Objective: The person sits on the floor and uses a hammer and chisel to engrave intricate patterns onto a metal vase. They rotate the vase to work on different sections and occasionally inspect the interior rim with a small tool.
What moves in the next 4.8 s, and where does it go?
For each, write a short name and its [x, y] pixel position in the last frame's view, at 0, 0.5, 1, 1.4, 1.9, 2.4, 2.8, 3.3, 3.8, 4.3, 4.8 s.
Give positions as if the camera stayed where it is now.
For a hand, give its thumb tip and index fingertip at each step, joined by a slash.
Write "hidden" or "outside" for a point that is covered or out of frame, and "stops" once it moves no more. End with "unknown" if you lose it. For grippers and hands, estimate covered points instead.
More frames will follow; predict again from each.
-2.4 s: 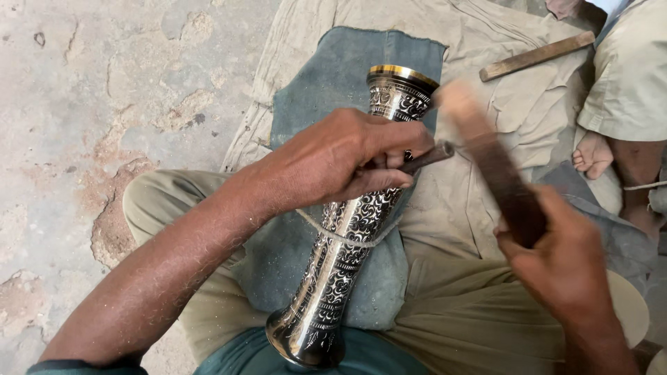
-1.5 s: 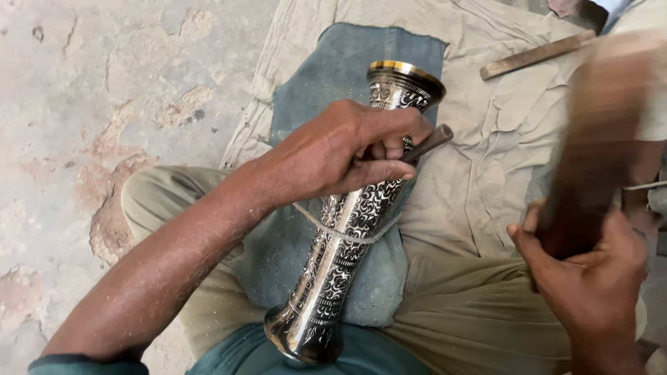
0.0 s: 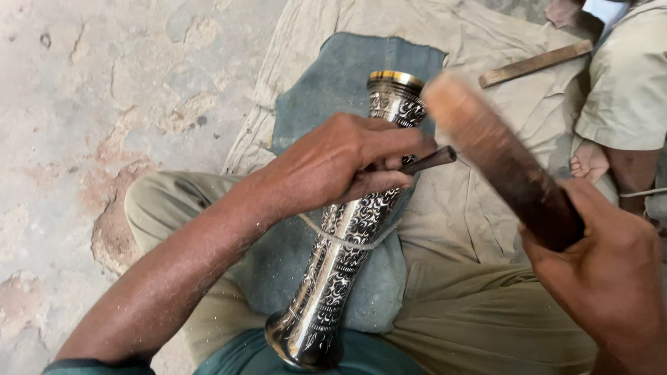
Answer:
dark metal chisel: [428, 161] [426, 161] [424, 157] [346, 113] [394, 147] [422, 157] [422, 149] [421, 145] [420, 144] stops
dark wooden mallet stick: [504, 164] [531, 162] [635, 223] [556, 180] [571, 186] [597, 151] [607, 121] [595, 104] [509, 119] [622, 163] [635, 186]
left hand: [412, 190]/[427, 151] [411, 189]/[427, 151] [407, 184]/[425, 146] [359, 149]/[355, 98] [386, 179]/[398, 131] [409, 181]/[425, 142] [406, 180]/[423, 135] [406, 174]/[425, 128] [404, 172]/[423, 126] [401, 173]/[419, 124] [402, 170]/[420, 120]
right hand: [529, 225]/[550, 207] [535, 227]/[554, 210] [550, 236]/[567, 237] [513, 228]/[535, 216] [527, 243]/[542, 194] [574, 243]/[589, 218] [548, 207]/[567, 173] [549, 189]/[566, 162] [560, 206]/[573, 181] [544, 184]/[567, 167] [551, 194]/[570, 164]

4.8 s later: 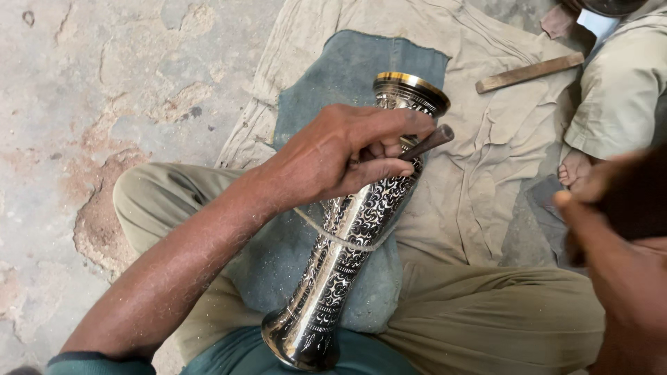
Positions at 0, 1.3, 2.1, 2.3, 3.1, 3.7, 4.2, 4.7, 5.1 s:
dark metal chisel: [426, 145] [413, 142] [384, 151] [379, 148] [398, 157] [395, 164] [413, 187] [391, 169] [392, 168]
dark wooden mallet stick: [631, 200] [623, 236] [592, 150] [636, 136] [634, 214] [616, 248] [611, 238] [590, 276] [638, 254]
left hand: [408, 175]/[429, 126] [400, 175]/[415, 130] [389, 178]/[388, 147] [380, 181]/[381, 138] [392, 188]/[404, 149] [383, 192]/[398, 155] [392, 207]/[416, 173] [376, 194]/[399, 157] [378, 196]/[401, 156]
right hand: [549, 204]/[569, 175] [592, 204]/[604, 190] [547, 213]/[566, 205] [570, 191]/[584, 185] [563, 228]/[577, 205] [587, 228]/[584, 203] [532, 247]/[552, 241] [495, 257]/[523, 243] [547, 243]/[578, 238]

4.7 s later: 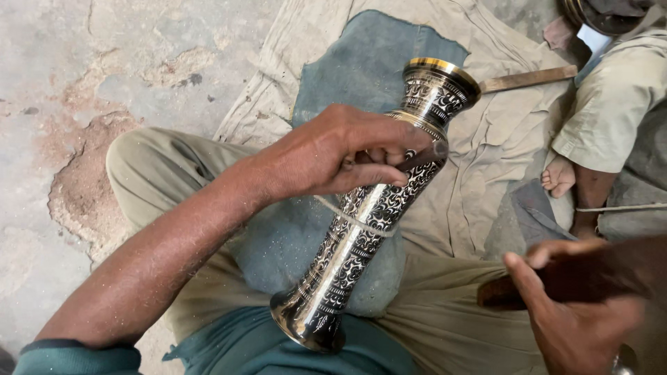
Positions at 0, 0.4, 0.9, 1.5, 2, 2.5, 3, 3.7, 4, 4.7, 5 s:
engraved black metal vase: [377, 205] [377, 205] [377, 205] [377, 205] [377, 205] [377, 205] [377, 205] [381, 204] [369, 205] [375, 182] [383, 196]
dark metal chisel: [421, 158] [422, 157] [428, 183] [438, 165] [455, 191] [451, 205] [372, 123] [316, 303] [301, 288] [293, 221] [316, 218]
dark wooden mallet stick: [594, 274] [640, 256] [584, 236] [587, 283] [575, 260] [526, 279] [461, 308] [375, 296] [377, 313] [391, 320] [405, 336]
left hand: [403, 182]/[431, 146] [404, 184]/[431, 146] [409, 197]/[436, 171] [418, 188]/[442, 156] [426, 207]/[469, 179] [424, 214]/[461, 191] [370, 167]/[385, 130] [341, 316]/[335, 295] [319, 299]/[305, 271] [305, 233]/[301, 210] [327, 240]/[321, 214]
right hand: [503, 252]/[532, 241] [554, 242]/[584, 239] [538, 287]/[568, 270] [475, 276]/[501, 264] [498, 305]/[521, 288] [477, 302]/[504, 290] [426, 349]/[444, 327] [327, 345]/[343, 318] [317, 336]/[333, 326] [400, 353]/[413, 337] outside

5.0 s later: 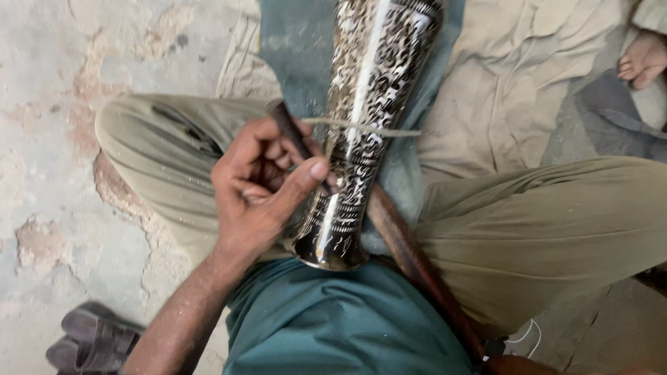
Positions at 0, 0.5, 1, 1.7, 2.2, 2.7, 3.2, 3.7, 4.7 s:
engraved black metal vase: [367, 99] [366, 98] [366, 95] [361, 89] [472, 56] [480, 124] [503, 63] [524, 63] [525, 65]
dark metal chisel: [299, 144] [302, 155] [299, 153] [300, 127] [338, 135] [379, 144] [417, 115] [452, 88] [561, 148]
white rope loop: [360, 127] [360, 127] [360, 127] [351, 120] [330, 229] [373, 180] [379, 161] stops
left hand: [316, 166]/[305, 139] [321, 172]/[310, 143] [315, 169]/[305, 143] [337, 152]/[315, 109] [326, 256]/[339, 244] [408, 173]/[416, 76] [473, 107]/[493, 62] [472, 90]/[528, 18] [632, 154]/[647, 111]
right hand: [620, 307]/[633, 285] [639, 286]/[657, 254] [607, 249]/[634, 200] [375, 98]/[363, 91] [487, 72]/[469, 51] [538, 100]/[491, 78] [468, 126]/[462, 116] [573, 133]/[578, 119] [587, 289]/[614, 296]

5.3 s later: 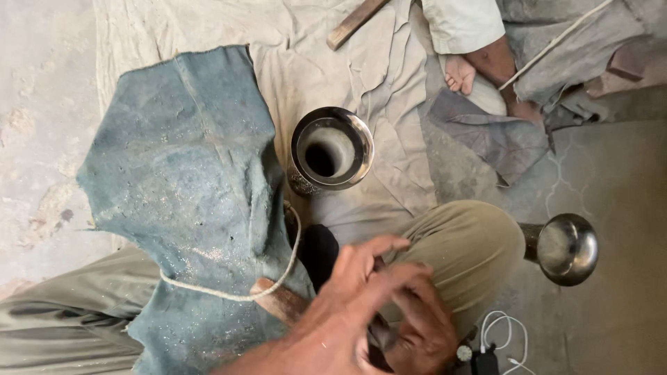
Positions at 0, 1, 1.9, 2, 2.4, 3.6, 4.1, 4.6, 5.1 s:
engraved black metal vase: [328, 154] [333, 152] [333, 148] [338, 149] [341, 152] [342, 153] [341, 154] stops
small black and brass scribing tool: hidden [413, 127] [411, 134] [412, 137] [412, 139] [405, 155] [405, 159] stops
left hand: outside/[414, 257] [335, 183]/[330, 124] [330, 180]/[323, 119] [333, 185]/[321, 121] [334, 188]/[329, 115] [331, 183]/[317, 120] [337, 182]/[313, 118] [337, 185]/[315, 115] [335, 189]/[318, 114]
right hand: [379, 305]/[385, 284] [397, 132]/[409, 109] [395, 137]/[398, 125] [397, 141]/[400, 129] [397, 143]/[399, 129] [393, 158]/[395, 144] [393, 161]/[395, 149] [392, 165]/[395, 154] [392, 167]/[394, 158]

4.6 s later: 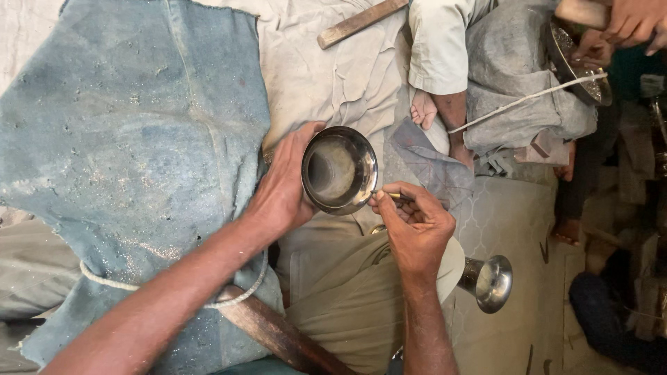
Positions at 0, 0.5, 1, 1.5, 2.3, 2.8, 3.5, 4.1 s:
small black and brass scribing tool: [395, 195] [395, 197] [400, 201] [401, 187] [398, 186] [397, 193] [415, 196] [400, 187]
left hand: [315, 199]/[317, 125] [314, 203]/[322, 126] [313, 199]/[317, 125] [320, 194]/[328, 125] [316, 203]/[324, 133] [327, 202]/[322, 136] [322, 209]/[332, 141] [322, 208]/[328, 144]
right hand: [381, 194]/[386, 184] [380, 196]/[385, 188] [386, 198]/[391, 188] [390, 188]/[398, 176] [388, 186]/[393, 175] [387, 192]/[392, 181] [402, 197]/[423, 184] [395, 190]/[403, 180]

